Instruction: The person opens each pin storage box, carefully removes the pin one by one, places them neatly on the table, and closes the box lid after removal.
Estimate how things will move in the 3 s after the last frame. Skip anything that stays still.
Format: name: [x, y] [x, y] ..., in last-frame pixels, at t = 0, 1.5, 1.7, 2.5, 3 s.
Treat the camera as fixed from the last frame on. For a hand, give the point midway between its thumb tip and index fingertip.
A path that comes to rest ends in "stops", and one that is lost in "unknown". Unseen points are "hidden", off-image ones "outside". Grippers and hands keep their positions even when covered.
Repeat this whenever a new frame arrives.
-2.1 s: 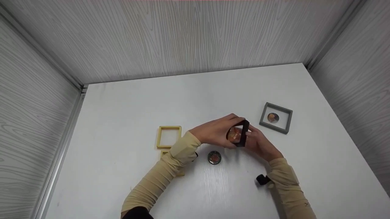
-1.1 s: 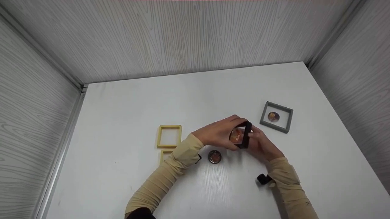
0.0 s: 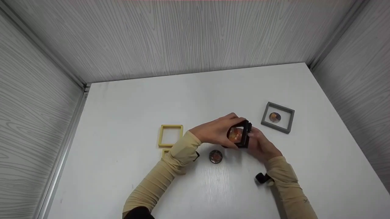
black square pin box: [239, 134] [226, 131] [224, 130] [213, 119] [203, 113]
orange round pin: [235, 136] [223, 132] [222, 131] [213, 121] [203, 114]
left hand: [240, 133] [227, 128] [225, 125] [210, 112] [198, 104]
right hand: [241, 127] [234, 124] [233, 123] [219, 119] [210, 111]

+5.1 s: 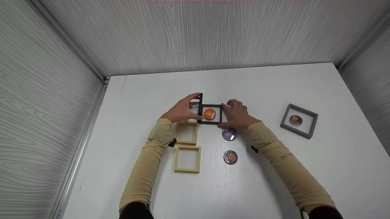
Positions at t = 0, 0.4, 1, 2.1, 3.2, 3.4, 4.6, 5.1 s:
orange round pin: [210, 114] [210, 114] [209, 114] [207, 114] [210, 114] [213, 114] [234, 130] [245, 131]
right hand: [217, 112] [215, 107] [204, 109] [203, 112] [205, 111] [208, 112] [226, 130] [238, 130]

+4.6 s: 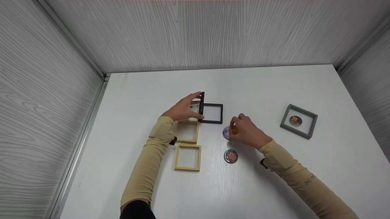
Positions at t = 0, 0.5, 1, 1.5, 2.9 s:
orange round pin: [235, 130] [245, 131] [249, 132] [250, 132] [251, 134]
right hand: [227, 129] [239, 129] [243, 131] [244, 131] [229, 109]

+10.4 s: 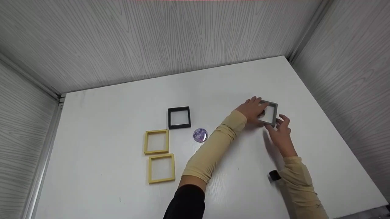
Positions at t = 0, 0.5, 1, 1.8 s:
gray square pin box: [263, 113] [261, 116] [259, 117] [253, 117]
blue and tan round pin: [261, 114] [259, 116] [256, 118] [248, 117]
left hand: [263, 110] [263, 113] [256, 114] [248, 113]
right hand: [271, 116] [270, 117] [266, 118] [257, 115]

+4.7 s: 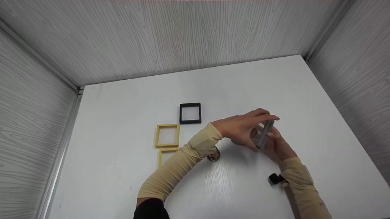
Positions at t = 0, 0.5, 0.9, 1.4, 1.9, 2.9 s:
gray square pin box: [261, 134] [257, 130] [253, 129] [248, 122] [242, 119] [235, 113]
blue and tan round pin: [253, 133] [249, 129] [246, 125] [242, 121] [236, 119] hidden
left hand: [265, 133] [264, 127] [260, 125] [254, 116] [247, 112] [236, 102]
right hand: [260, 123] [258, 121] [261, 117] [259, 113] [250, 117] [243, 110]

